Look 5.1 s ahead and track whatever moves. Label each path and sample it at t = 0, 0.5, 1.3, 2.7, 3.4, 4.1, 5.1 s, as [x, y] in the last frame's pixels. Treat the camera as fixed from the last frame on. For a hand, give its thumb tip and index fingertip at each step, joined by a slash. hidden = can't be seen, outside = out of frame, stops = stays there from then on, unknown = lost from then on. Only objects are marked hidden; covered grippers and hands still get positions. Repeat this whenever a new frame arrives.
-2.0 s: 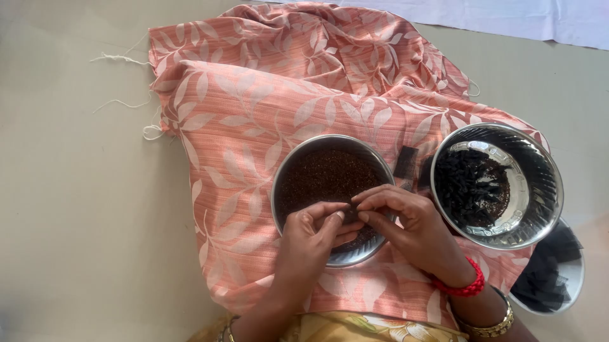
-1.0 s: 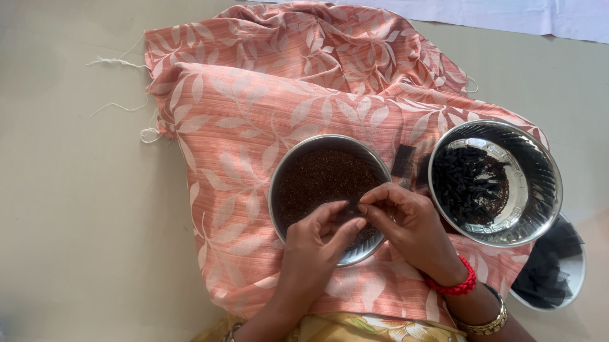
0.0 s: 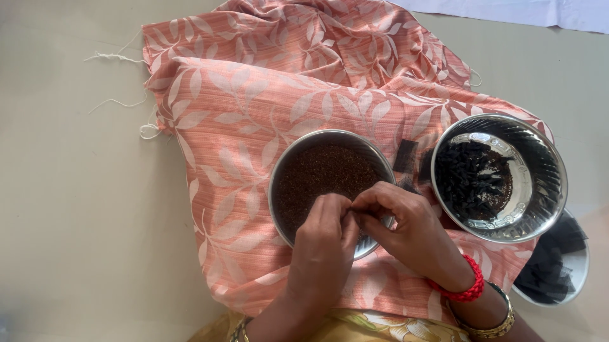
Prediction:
small black mesh piece: [353, 212] [365, 211] [357, 217] [359, 224] [364, 226] [369, 228] [369, 228]
left hand: [355, 217]/[349, 208] [355, 218]/[351, 198] [361, 220]/[352, 213] [355, 228]/[356, 222] [342, 224]/[338, 218] [367, 246]/[369, 236] [363, 236]/[351, 235]
right hand: [362, 219]/[358, 206] [367, 220]/[357, 205] [364, 223]/[353, 213] [369, 229]/[365, 223] [362, 239]/[344, 213] [371, 221]/[367, 210] [382, 220]/[367, 195]

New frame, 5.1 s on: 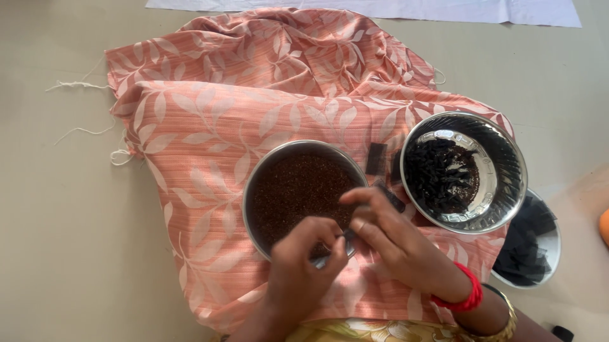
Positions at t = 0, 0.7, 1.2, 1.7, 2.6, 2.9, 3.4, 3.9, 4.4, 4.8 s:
small black mesh piece: [347, 235] [350, 233] hidden hidden hidden [364, 231] [368, 243] hidden hidden hidden
small black mesh piece: [390, 198] [390, 198] [390, 198] [390, 198] [390, 198] [390, 198] [390, 198] [390, 198] [390, 198] [378, 206]
left hand: [342, 244]/[330, 244] [347, 245]/[340, 244] [336, 236]/[323, 225] [326, 247]/[322, 231] [351, 299]/[350, 271] [351, 231]/[345, 207] [364, 255]/[366, 247] [339, 231]/[344, 219] [338, 231]/[343, 222] [347, 229]/[349, 214]
right hand: [360, 226]/[344, 203] [357, 227]/[347, 209] [355, 251]/[332, 220] [344, 266]/[316, 244] [362, 235]/[344, 221] [373, 231]/[365, 201] [373, 242]/[364, 216] [408, 198]/[404, 171] [398, 222]/[389, 197] [388, 223]/[375, 199]

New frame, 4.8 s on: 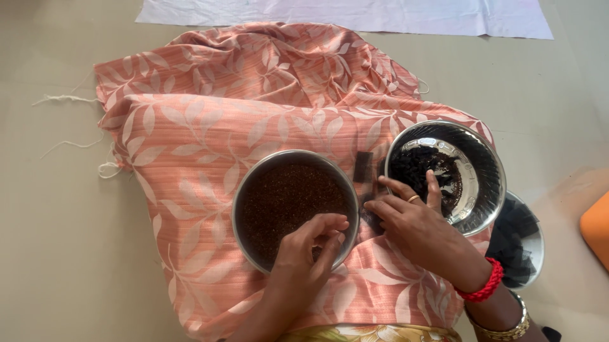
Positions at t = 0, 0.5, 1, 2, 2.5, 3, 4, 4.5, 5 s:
small black mesh piece: [371, 213] [369, 213] [332, 227] [326, 236] [328, 236] [322, 234] [332, 228] [328, 232] [321, 229]
left hand: [341, 237]/[343, 221] [356, 243]/[353, 207] [322, 224]/[323, 224] [315, 226]/[328, 219] [318, 226]/[333, 219] [315, 225]/[329, 215] [322, 228]/[334, 215] [323, 227]/[332, 220] [318, 224]/[333, 213]
right hand: [382, 229]/[368, 205] [385, 226]/[376, 218] [349, 221]/[344, 209] [343, 230]/[338, 219] [341, 234]/[332, 222] [340, 232]/[336, 222] [345, 222]/[339, 211] [342, 227]/[334, 220] [338, 235]/[327, 229]

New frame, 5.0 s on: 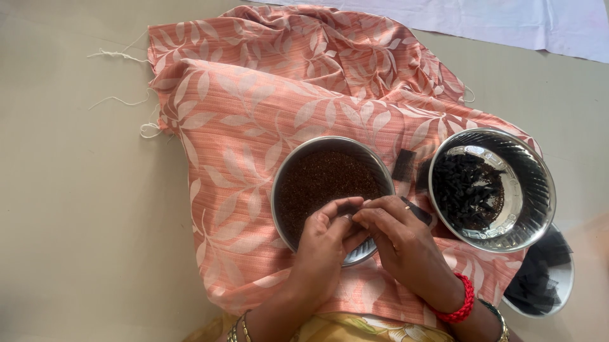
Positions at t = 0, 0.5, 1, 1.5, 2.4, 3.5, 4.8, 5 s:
small black mesh piece: [352, 215] [350, 212] [350, 213] [354, 212] [373, 215] [373, 220] stops
left hand: [348, 211]/[363, 202] [343, 211]/[359, 196] [342, 213]/[357, 198] [340, 205]/[355, 193] [363, 216]/[368, 209] [366, 226]/[364, 219] stops
right hand: [369, 223]/[360, 215] [366, 229]/[358, 217] [365, 243]/[356, 221] [366, 233]/[359, 221] [382, 219]/[378, 210] [382, 227]/[374, 210] [388, 227]/[380, 218] [384, 230]/[373, 216]

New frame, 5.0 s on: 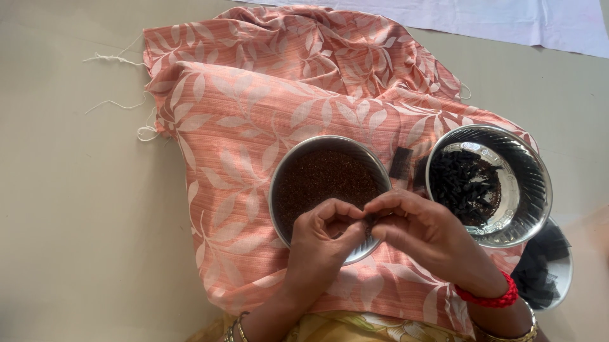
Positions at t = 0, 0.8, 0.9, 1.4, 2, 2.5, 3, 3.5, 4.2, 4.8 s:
small black mesh piece: [369, 220] [376, 218] [374, 218] [373, 220] [371, 222] [380, 223] [370, 232] [374, 230] [370, 234] hidden
left hand: [362, 226]/[363, 219] [375, 233]/[373, 222] [373, 233]/[371, 222] [361, 227]/[360, 224] [359, 232]/[359, 225] [369, 256]/[372, 246] [361, 232]/[357, 224] [373, 245]/[364, 240] [368, 243]/[357, 241] [361, 227]/[366, 231]
right hand: [380, 228]/[369, 215] [387, 218]/[381, 212] [387, 217]/[382, 212] [375, 234]/[374, 225] [378, 227]/[373, 201] [385, 221]/[378, 213] [376, 238]/[370, 211] [382, 234]/[379, 253] [376, 241]/[385, 249] [381, 240]/[382, 233]

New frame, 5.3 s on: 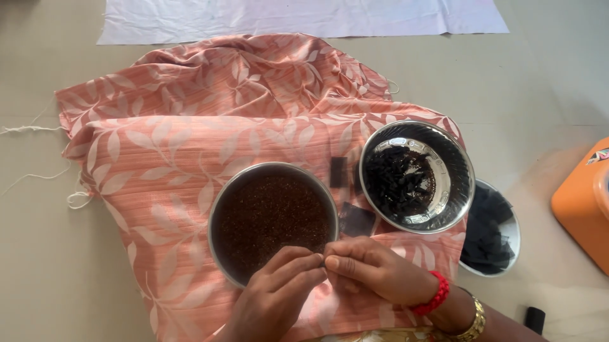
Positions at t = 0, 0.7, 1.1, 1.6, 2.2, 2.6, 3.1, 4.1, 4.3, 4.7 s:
small black mesh piece: [358, 220] [352, 211] [349, 224] [303, 241] [311, 245] [353, 219] hidden hidden hidden hidden
folded dark mesh strip: [339, 172] [339, 172] [339, 172] [339, 172] [339, 172] [339, 172] [354, 164] [287, 210] [259, 229] [254, 230]
left hand: [318, 281]/[321, 270] [310, 242]/[311, 229] [307, 236]/[303, 215] [304, 234]/[310, 233] [299, 227]/[306, 241] [316, 237]/[325, 246] [355, 168]/[344, 159] [293, 209]/[289, 214] [264, 231]/[256, 241] [255, 232]/[254, 235]
right hand: [330, 260]/[341, 282] [345, 237]/[351, 226] [371, 219]/[365, 205] [331, 239]/[324, 217] [351, 225]/[344, 220] [376, 203]/[374, 193] [385, 201]/[388, 185] [332, 242]/[328, 215] [309, 254]/[299, 211] [315, 238]/[308, 229]

